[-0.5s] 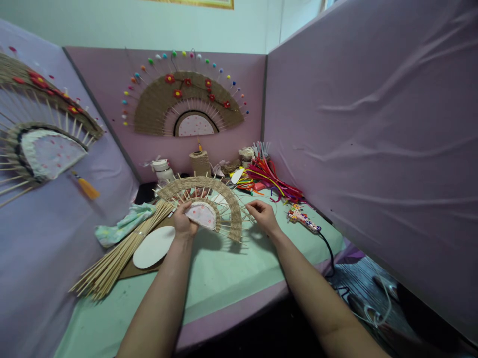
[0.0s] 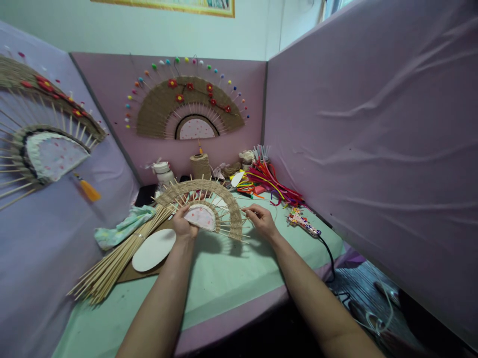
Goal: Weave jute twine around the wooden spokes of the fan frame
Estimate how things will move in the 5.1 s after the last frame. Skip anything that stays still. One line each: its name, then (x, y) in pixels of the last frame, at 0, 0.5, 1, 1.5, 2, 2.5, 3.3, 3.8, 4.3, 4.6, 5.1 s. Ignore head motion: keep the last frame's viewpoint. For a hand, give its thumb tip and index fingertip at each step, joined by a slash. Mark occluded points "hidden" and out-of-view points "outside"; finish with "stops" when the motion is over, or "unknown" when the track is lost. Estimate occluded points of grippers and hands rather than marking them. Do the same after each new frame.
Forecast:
half-woven semicircular fan frame: (205, 203) (205, 202) (207, 199) (200, 195) (192, 192) (188, 192) (187, 193) (184, 190) (182, 194) (192, 198) (192, 196)
strand of jute twine: (246, 216) (245, 214) (250, 211) (247, 214) (242, 216) (240, 219) stops
left hand: (190, 205)/(190, 191) (193, 205)/(193, 195) (226, 213)/(227, 201) (221, 211)/(220, 195) (219, 210)/(214, 193) (214, 206)/(211, 191) (213, 206)/(212, 191) (215, 207)/(210, 193) (211, 204)/(206, 191) (213, 206)/(212, 195) (213, 209)/(216, 197)
right hand: (247, 211)/(243, 212) (245, 211)/(241, 210) (250, 205)/(245, 206) (252, 204)/(244, 208) (247, 209)/(242, 207) (249, 208)/(243, 213) (247, 208)/(239, 213) (243, 212)/(242, 218) (239, 218)/(238, 218) (239, 218)/(238, 220) (243, 212)/(243, 215)

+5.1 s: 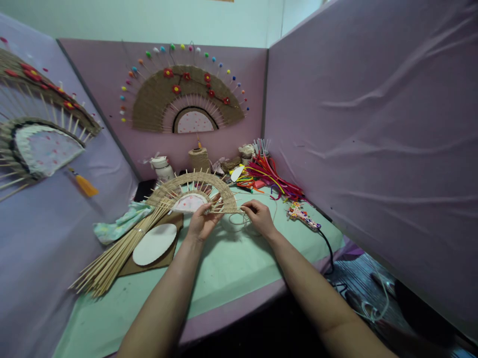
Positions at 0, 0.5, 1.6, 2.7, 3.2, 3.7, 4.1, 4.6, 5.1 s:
half-woven semicircular fan frame: (191, 191) (188, 190) hidden (212, 204) (206, 193) (205, 190) (204, 189) (203, 189) (212, 194)
strand of jute twine: (239, 217) (242, 216) (243, 217) (250, 214) (250, 215) (249, 215) (249, 214) (246, 215) (246, 216)
right hand: (242, 207)/(242, 210) (244, 205)/(248, 212) (242, 208)/(243, 212) (247, 203)/(245, 202) (247, 208)/(245, 207) (246, 207)/(247, 204) (250, 202)/(250, 203) (248, 204)/(245, 205) (244, 206)/(245, 210)

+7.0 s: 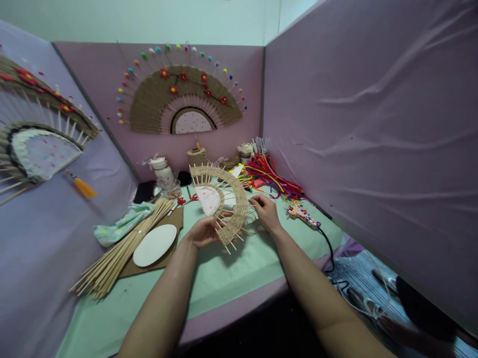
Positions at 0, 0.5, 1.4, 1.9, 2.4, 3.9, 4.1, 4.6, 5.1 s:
half-woven semicircular fan frame: (221, 197) (224, 200) (230, 204) (234, 207) (232, 209) (223, 212) (224, 213) (226, 216) (228, 213)
strand of jute twine: (252, 213) (254, 212) (260, 210) (263, 209) (262, 211) (257, 210) (258, 210) (261, 210) (262, 211)
left hand: (218, 229)/(234, 215) (217, 229)/(234, 218) (221, 234)/(237, 228) (221, 240)/(239, 236) (218, 237)/(230, 236) (213, 211)/(217, 206) (214, 213)/(217, 206) (217, 213)/(222, 208) (218, 211)/(227, 209)
right hand: (251, 199)/(250, 203) (255, 196)/(254, 200) (263, 193)/(262, 194) (258, 195)/(258, 195) (263, 194)/(261, 195) (259, 198)/(257, 198) (259, 198)/(257, 199) (261, 195)/(262, 196) (260, 197)/(263, 196)

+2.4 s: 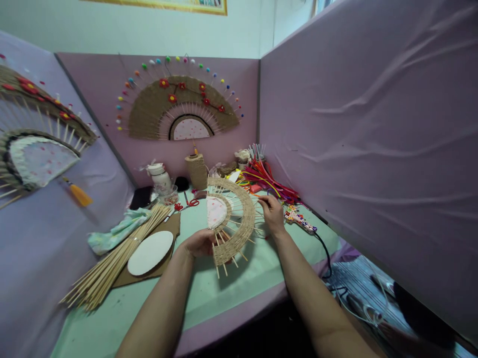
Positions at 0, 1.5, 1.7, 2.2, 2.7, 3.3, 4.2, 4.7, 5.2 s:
half-woven semicircular fan frame: (229, 215) (220, 218) (221, 219) (224, 221) (225, 219) (212, 212) (211, 214) (211, 220) (212, 224)
strand of jute twine: (259, 217) (254, 215) (255, 216) (258, 216) (259, 217) (253, 220) (248, 216) (249, 215) (252, 215)
left hand: (215, 244)/(228, 242) (210, 217)/(215, 212) (212, 219)/(215, 212) (214, 219)/(219, 214) (215, 217)/(224, 215) (205, 212)/(218, 208) (200, 215)/(207, 210) (200, 218)/(206, 214) (201, 221)/(209, 216)
right hand: (260, 200)/(258, 200) (256, 203)/(254, 204) (256, 204)/(254, 205) (258, 201)/(259, 202) (257, 203)/(260, 202) (261, 193)/(262, 188) (241, 194)/(241, 195) stops

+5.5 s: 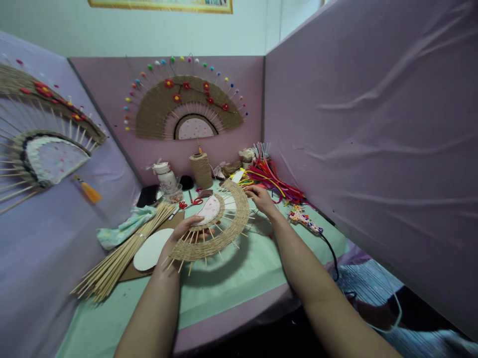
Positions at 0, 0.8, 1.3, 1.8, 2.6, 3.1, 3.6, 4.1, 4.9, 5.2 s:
half-woven semicircular fan frame: (217, 223) (221, 225) (221, 228) (212, 240) (214, 244) (217, 249) (219, 257) (222, 260) (224, 256) (224, 255)
strand of jute twine: (255, 215) (260, 215) (261, 214) (261, 213) (260, 216) (259, 216) (264, 218) stops
left hand: (205, 220)/(213, 215) (208, 223)/(215, 215) (209, 225)/(216, 217) (201, 235)/(210, 226) (203, 239)/(212, 230) (205, 241)/(214, 234) (206, 249)/(218, 235) (207, 254)/(222, 236) (212, 248)/(223, 236) (214, 246)/(223, 234)
right hand: (246, 192)/(244, 194) (252, 187)/(254, 190) (251, 191)/(253, 193) (247, 195)/(248, 199) (245, 197)/(248, 200) (246, 199)/(246, 201) (252, 204)/(252, 207) (258, 203)/(258, 204) (251, 200)/(251, 201) (250, 200)/(250, 201)

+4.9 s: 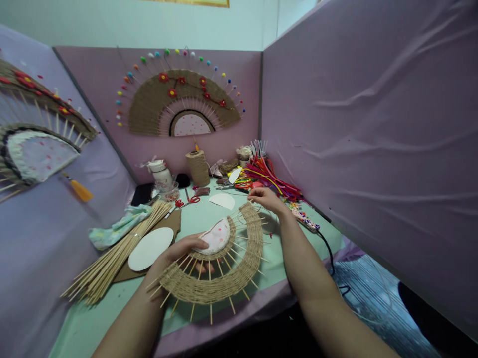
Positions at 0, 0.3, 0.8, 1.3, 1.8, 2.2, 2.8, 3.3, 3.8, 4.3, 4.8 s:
half-woven semicircular fan frame: (222, 255) (222, 253) (229, 247) (230, 246) (237, 242) (237, 266) (236, 271) stops
strand of jute twine: (265, 218) (264, 217) (268, 216) (269, 218) (252, 215) (240, 212) (222, 209) stops
left hand: (209, 246)/(221, 234) (212, 244)/(221, 233) (216, 240)/(222, 225) (215, 240)/(223, 226) (223, 239)/(226, 223) (224, 214)/(226, 214) (225, 209)/(222, 210) (221, 206)/(221, 212) (221, 208)/(221, 213) (217, 206)/(219, 212) (214, 204)/(219, 211)
right hand: (248, 198)/(249, 199) (247, 198)/(248, 199) (251, 189)/(249, 192) (252, 189)/(251, 187) (250, 190)/(249, 189) (233, 206)/(234, 204) (229, 212)/(229, 211) (227, 213)/(228, 214) (227, 207)/(228, 214) stops

